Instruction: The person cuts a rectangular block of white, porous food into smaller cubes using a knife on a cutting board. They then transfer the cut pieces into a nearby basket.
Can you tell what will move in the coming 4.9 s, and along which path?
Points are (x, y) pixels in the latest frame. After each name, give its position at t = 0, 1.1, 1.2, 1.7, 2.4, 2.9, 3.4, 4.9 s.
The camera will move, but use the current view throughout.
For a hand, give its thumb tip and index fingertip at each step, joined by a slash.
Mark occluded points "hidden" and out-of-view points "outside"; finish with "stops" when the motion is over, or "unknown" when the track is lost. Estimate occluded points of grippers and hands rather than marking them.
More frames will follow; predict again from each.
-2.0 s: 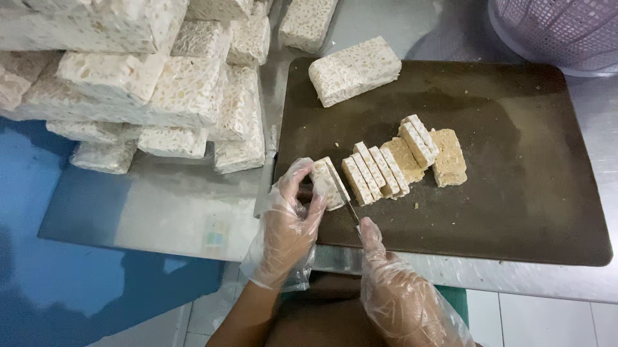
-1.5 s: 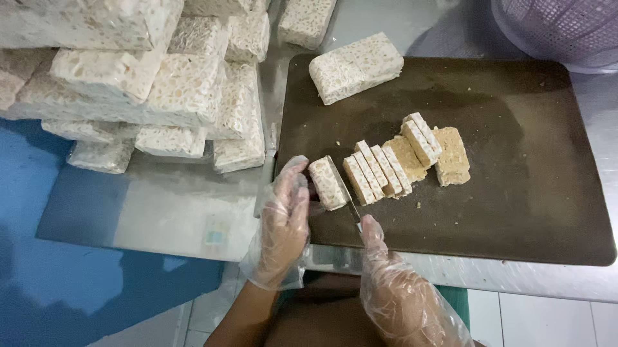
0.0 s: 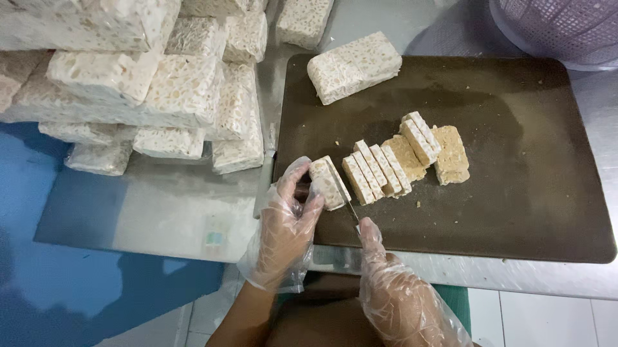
small kitchen knife: (352, 213) (351, 212) (351, 212) (347, 204) (362, 204) (352, 214) (352, 212) (360, 218)
left hand: (321, 196)/(305, 162) (328, 197)/(309, 162) (329, 197)/(310, 163) (330, 196)/(311, 165) (297, 187)/(296, 176) (312, 186)/(306, 174) (320, 187)/(311, 164) (344, 211)/(318, 166)
right hand: (362, 236)/(379, 266) (432, 282)/(409, 239) (429, 279)/(406, 237) (372, 265)/(367, 228) (421, 256)/(392, 232) (418, 263)/(399, 230) (398, 237)/(379, 261) (376, 260)/(370, 230)

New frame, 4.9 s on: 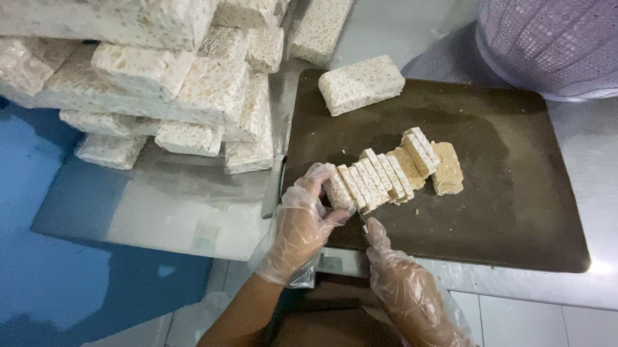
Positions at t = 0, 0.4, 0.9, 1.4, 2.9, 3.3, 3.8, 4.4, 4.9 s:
small kitchen knife: (362, 221) (388, 199) (362, 214) (358, 207) (377, 215) (374, 211) (373, 222) (364, 221) (358, 212)
row of tempeh slices: (400, 172) (424, 153) (426, 146) stops
small stack of tempeh slices: (353, 187) (382, 166) stops
small stack of tempeh slices: (370, 183) (397, 162) (399, 156) stops
left hand: (351, 210)/(331, 167) (357, 204)/(339, 164) (349, 200)/(341, 186) (349, 202)/(343, 188) (345, 201)/(338, 179) (343, 198)/(335, 178) (343, 197)/(328, 177) (301, 189)/(301, 191) (344, 199)/(327, 185)
right hand: (376, 259)/(370, 233) (397, 216)/(396, 232) (382, 239)/(384, 253) (380, 252)/(377, 212) (399, 242)/(396, 260) (396, 245)/(387, 214) (392, 242)/(397, 258) (386, 247)/(383, 239) (393, 265)/(381, 234)

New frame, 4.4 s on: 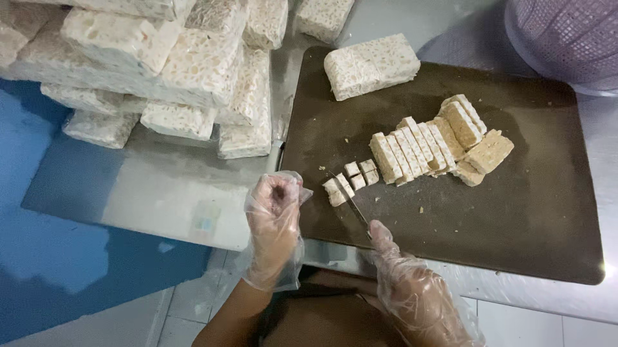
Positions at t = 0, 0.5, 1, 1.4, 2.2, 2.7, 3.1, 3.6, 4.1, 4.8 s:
small kitchen knife: (363, 222) (357, 211) (469, 186) (440, 181) (428, 185) (436, 186) (430, 193) (392, 213) (383, 209) (372, 216)
short white tempeh chunk: (341, 189) (345, 183) (360, 182) (371, 181) hidden hidden hidden hidden hidden hidden
small stack of tempeh slices: (388, 158) (388, 158) (388, 158) (388, 158) (388, 158) (388, 158) (364, 184) stops
left hand: (296, 186)/(296, 188) (342, 200)/(325, 184) (386, 201)/(368, 157) (378, 188)/(363, 170) outside (419, 202)/(372, 113) (381, 203)/(369, 136) (380, 209)/(357, 149) (384, 214)/(353, 149) (371, 206)/(350, 153)
right hand: (385, 253)/(382, 241) (391, 270)/(381, 236) (467, 232)/(483, 198) (448, 224)/(453, 188) (434, 234)/(442, 198) (440, 238)/(448, 195) (439, 240)/(446, 201) (410, 253)/(401, 217) (400, 253)/(400, 224) (377, 247)/(376, 276)

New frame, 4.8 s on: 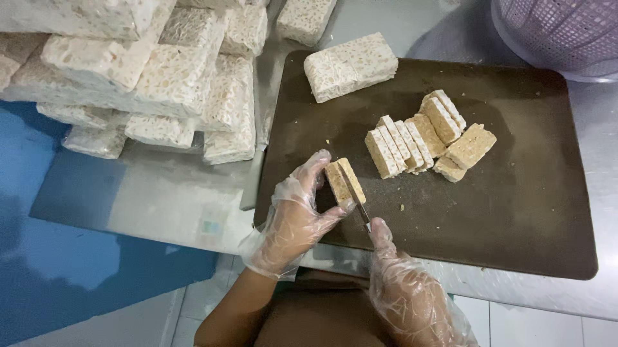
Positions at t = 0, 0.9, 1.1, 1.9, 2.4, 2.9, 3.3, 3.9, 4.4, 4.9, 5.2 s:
small kitchen knife: (364, 214) (358, 210) (359, 213) (362, 219) (358, 215) (404, 252) (385, 226) (390, 219) (389, 218) (373, 210) (375, 209)
small stack of tempeh slices: (345, 183) (343, 184) (344, 183) (350, 205) (349, 207) (351, 210) (345, 199) (344, 196) (353, 196) (333, 194) (336, 192)
left hand: (352, 205)/(327, 155) (350, 205)/(323, 156) (349, 205)/(324, 156) (339, 215)/(372, 191) (347, 222)/(372, 192) (353, 222)/(368, 194) (339, 214)/(335, 164) (320, 211)/(324, 185) (366, 223)/(351, 168) (341, 217)/(322, 174) (349, 223)/(311, 153)
right hand: (368, 245)/(371, 273) (383, 263)/(380, 221) (381, 268)/(376, 224) (385, 290)/(385, 238) (386, 277)/(372, 219) (441, 301)/(437, 263) (417, 258)/(393, 270) (419, 262)/(420, 237) (391, 287)/(408, 260) (381, 246)/(392, 247) (388, 238)/(385, 251)

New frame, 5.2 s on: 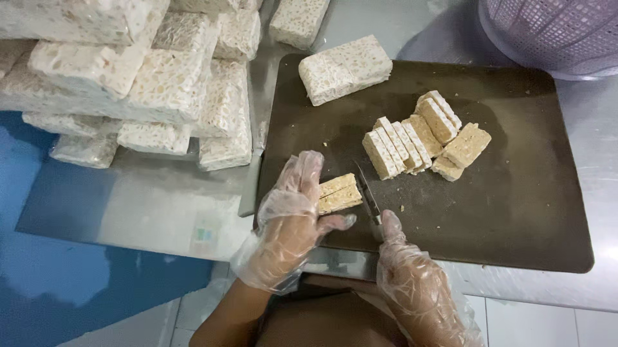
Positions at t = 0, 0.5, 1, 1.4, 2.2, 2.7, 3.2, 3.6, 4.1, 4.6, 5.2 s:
small kitchen knife: (374, 211) (377, 218) (364, 225) (364, 224) (362, 220) (358, 222) (365, 218) (351, 224) (348, 221) (432, 176) (435, 176)
small stack of tempeh slices: (338, 194) (335, 197) (337, 197) (337, 196) (332, 196) (333, 195) (342, 198) (342, 198) (340, 196) (366, 189) (370, 176)
left hand: (351, 225)/(312, 156) (344, 221)/(323, 177) (337, 210)/(320, 183) (335, 211)/(320, 177) (321, 204)/(307, 183) (325, 203)/(308, 174) (293, 193)/(292, 181) (313, 200)/(297, 178) (327, 205)/(303, 177) (367, 215)/(368, 170) (377, 173)/(375, 163)
right hand: (388, 240)/(385, 253) (382, 249)/(386, 247) (371, 254)/(401, 279) (390, 278)/(379, 242) (402, 303)/(417, 278) (415, 301)/(406, 262) (372, 287)/(398, 276) (427, 307)/(397, 261) (372, 263)/(366, 235) (434, 218)/(443, 181) (435, 220)/(443, 182)

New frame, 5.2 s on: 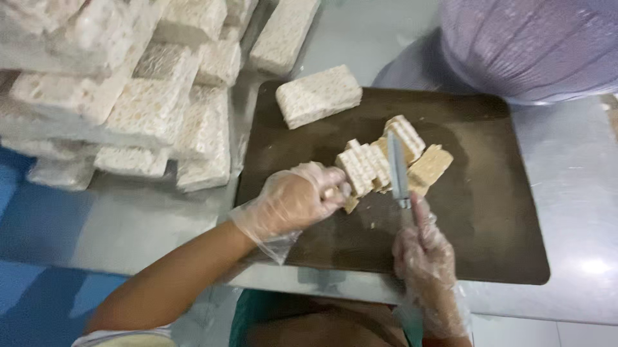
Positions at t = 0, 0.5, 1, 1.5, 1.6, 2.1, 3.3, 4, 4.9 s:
small kitchen knife: (403, 193) (391, 202) (407, 194) (409, 191) (414, 192) (406, 193) (353, 222) (346, 230) (340, 227)
small stack of tempeh slices: (355, 171) (355, 171) (355, 171) (355, 171) (355, 171) (355, 167) (326, 198) stops
left hand: (346, 191)/(345, 182) outside (361, 205)/(354, 197) (479, 18)/outside (476, 37)/outside (372, 188)/(350, 148) (326, 216)/(311, 169) (326, 211)/(312, 180) (325, 214)/(313, 179)
right hand: (405, 235)/(411, 199) (394, 241)/(402, 201) (404, 237)/(419, 201) (406, 231)/(418, 197) (409, 230)/(422, 196) (403, 234)/(414, 196) (365, 247)/(365, 246) (365, 242)/(344, 264) (359, 276)/(353, 234)

